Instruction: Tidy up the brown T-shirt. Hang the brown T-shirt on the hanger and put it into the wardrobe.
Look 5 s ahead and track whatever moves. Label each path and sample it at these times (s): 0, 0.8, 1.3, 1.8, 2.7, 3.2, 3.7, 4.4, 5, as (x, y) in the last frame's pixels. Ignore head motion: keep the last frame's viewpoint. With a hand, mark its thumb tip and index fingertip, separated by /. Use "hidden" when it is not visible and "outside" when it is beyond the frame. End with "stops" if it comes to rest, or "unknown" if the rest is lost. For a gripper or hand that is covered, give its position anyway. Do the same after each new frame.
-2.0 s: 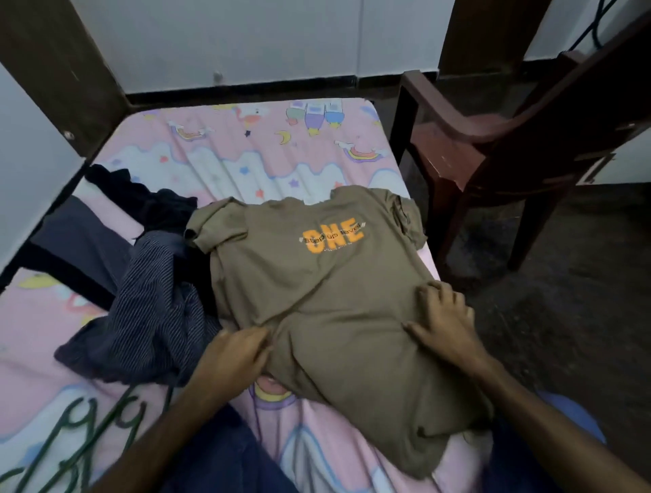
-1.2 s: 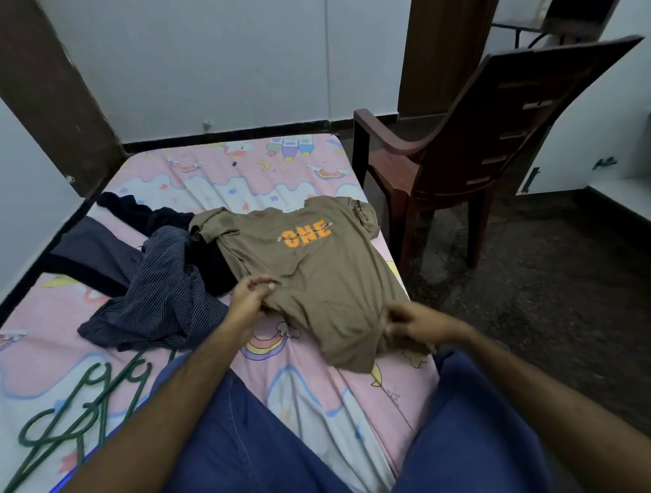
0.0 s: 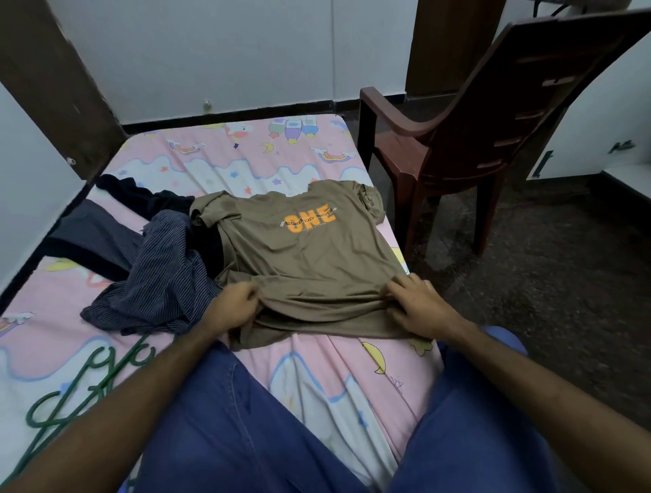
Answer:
brown T-shirt: (310, 259) (300, 267) (323, 296) (323, 296) (323, 296) (323, 296) (323, 296) (317, 264) (314, 257)
green plastic hanger: hidden hidden hidden (68, 455) outside (232, 235) (301, 242) (342, 221) (319, 141)
left hand: (252, 299)/(254, 303) (197, 291)/(218, 287) (269, 335)/(253, 348) (108, 422)/(103, 403) outside/(14, 313) (161, 219)/(160, 191) (268, 220)/(274, 220) (272, 191)/(277, 191) (286, 207)/(280, 201)
right hand: (392, 309)/(386, 296) (447, 293)/(412, 293) (421, 337)/(414, 338) (257, 344)/(236, 330) (185, 295)/(176, 283) (258, 245)/(257, 258) (326, 222)/(317, 223) (376, 174)/(368, 178) (363, 143)/(356, 147)

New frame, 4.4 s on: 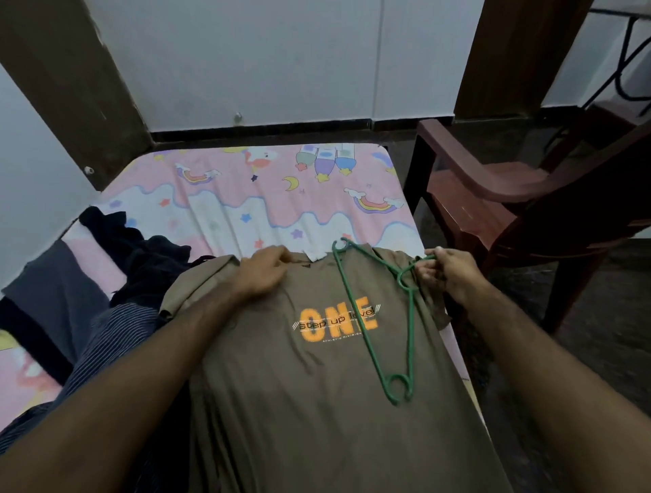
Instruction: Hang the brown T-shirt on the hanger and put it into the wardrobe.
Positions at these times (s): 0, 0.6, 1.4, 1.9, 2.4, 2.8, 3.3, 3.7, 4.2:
brown T-shirt: (341, 381) (337, 359) (330, 344) (317, 354) hidden hidden hidden hidden hidden
green plastic hanger: (381, 310) (358, 190) (339, 227) (314, 118) hidden hidden hidden hidden hidden
left hand: (286, 265)/(295, 262) (305, 283)/(297, 276) (254, 265)/(249, 260) (230, 165)/(242, 147) unknown
right hand: (437, 249)/(425, 255) (419, 199)/(410, 204) (363, 172)/(365, 188) outside/(312, 25) unknown

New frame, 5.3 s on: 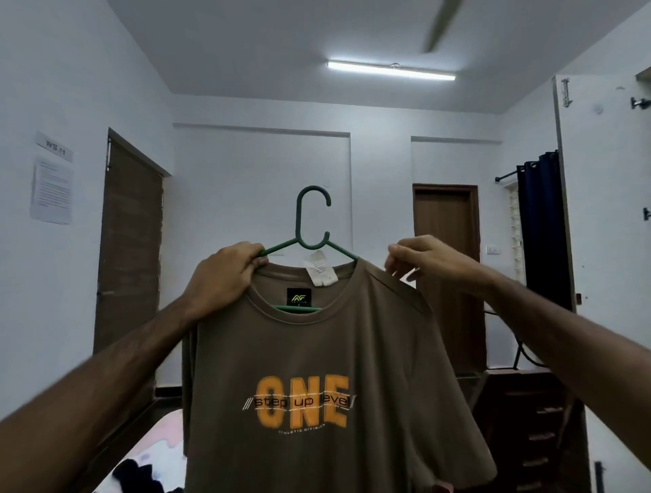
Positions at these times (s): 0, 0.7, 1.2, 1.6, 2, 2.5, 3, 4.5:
brown T-shirt: (310, 396) (362, 398) (474, 374) (615, 243) outside outside outside outside
green plastic hanger: (310, 247) (366, 259) (482, 272) (597, 155) (636, 65) outside outside outside
left hand: (265, 256)/(262, 265) (297, 282)/(297, 288) (436, 282)/(424, 289) (545, 170)/(536, 180) (584, 99)/(578, 108) (642, 97)/(636, 104) outside outside
right hand: (387, 250)/(386, 267) (404, 277)/(416, 289) (511, 287)/(511, 294) (636, 168)/outside outside outside outside outside

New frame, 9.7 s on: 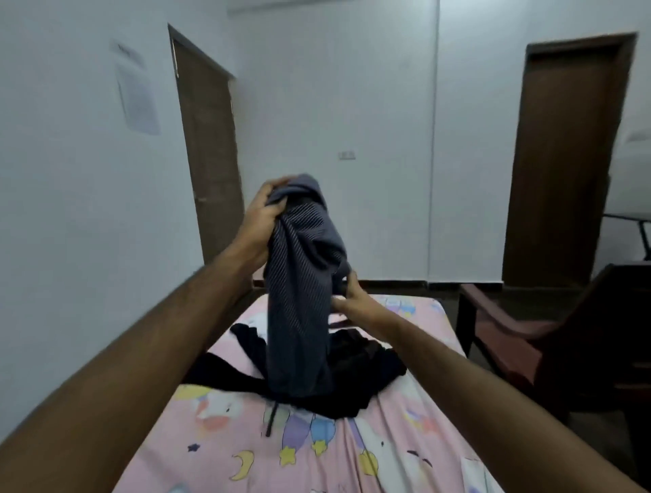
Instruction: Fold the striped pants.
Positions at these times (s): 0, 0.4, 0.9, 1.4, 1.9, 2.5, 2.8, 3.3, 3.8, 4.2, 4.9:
striped pants: (303, 280) (391, 340) (374, 430) (381, 405) (391, 368) (421, 248) (443, 229) (436, 188) (469, 187) (477, 160) (461, 187)
left hand: (287, 201)/(295, 184) (321, 213)/(328, 207) (372, 450)/(395, 421) (434, 419)/(436, 391) (411, 279)/(398, 263) (351, 139)/(332, 115) (352, 123)/(328, 121) (331, 43)/(312, 47) (344, 61)/(335, 46) (338, 16)/(348, 6) (407, 15)/(393, 36)
right hand: (319, 303)/(331, 269) (400, 243)/(391, 250) (442, 486)/(434, 451) (447, 406)/(441, 386) (415, 376)/(414, 356) (523, 149)/(530, 135) (561, 90)/(565, 77) (596, 53)/(587, 31) outside outside (572, 7)/(568, 21)

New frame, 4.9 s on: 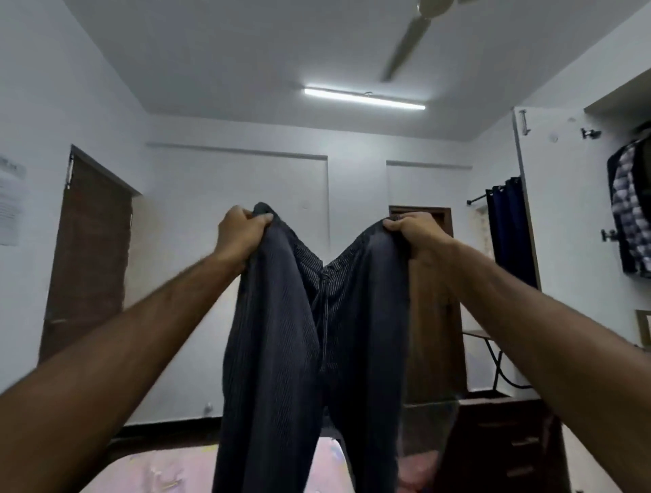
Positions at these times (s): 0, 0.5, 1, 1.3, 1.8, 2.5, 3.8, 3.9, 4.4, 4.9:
striped pants: (317, 356) (320, 352) (341, 340) (323, 334) (295, 304) (296, 430) outside outside outside outside
left hand: (272, 213)/(262, 224) (313, 223)/(330, 210) (308, 255)/(304, 217) (277, 215)/(274, 190) (243, 117)/(240, 97) (248, 290)/(265, 291) outside outside outside outside
right hand: (382, 225)/(383, 231) (324, 201)/(324, 211) (346, 204)/(335, 196) (352, 194)/(353, 192) (362, 110)/(364, 128) (341, 288)/(339, 274) outside outside outside outside

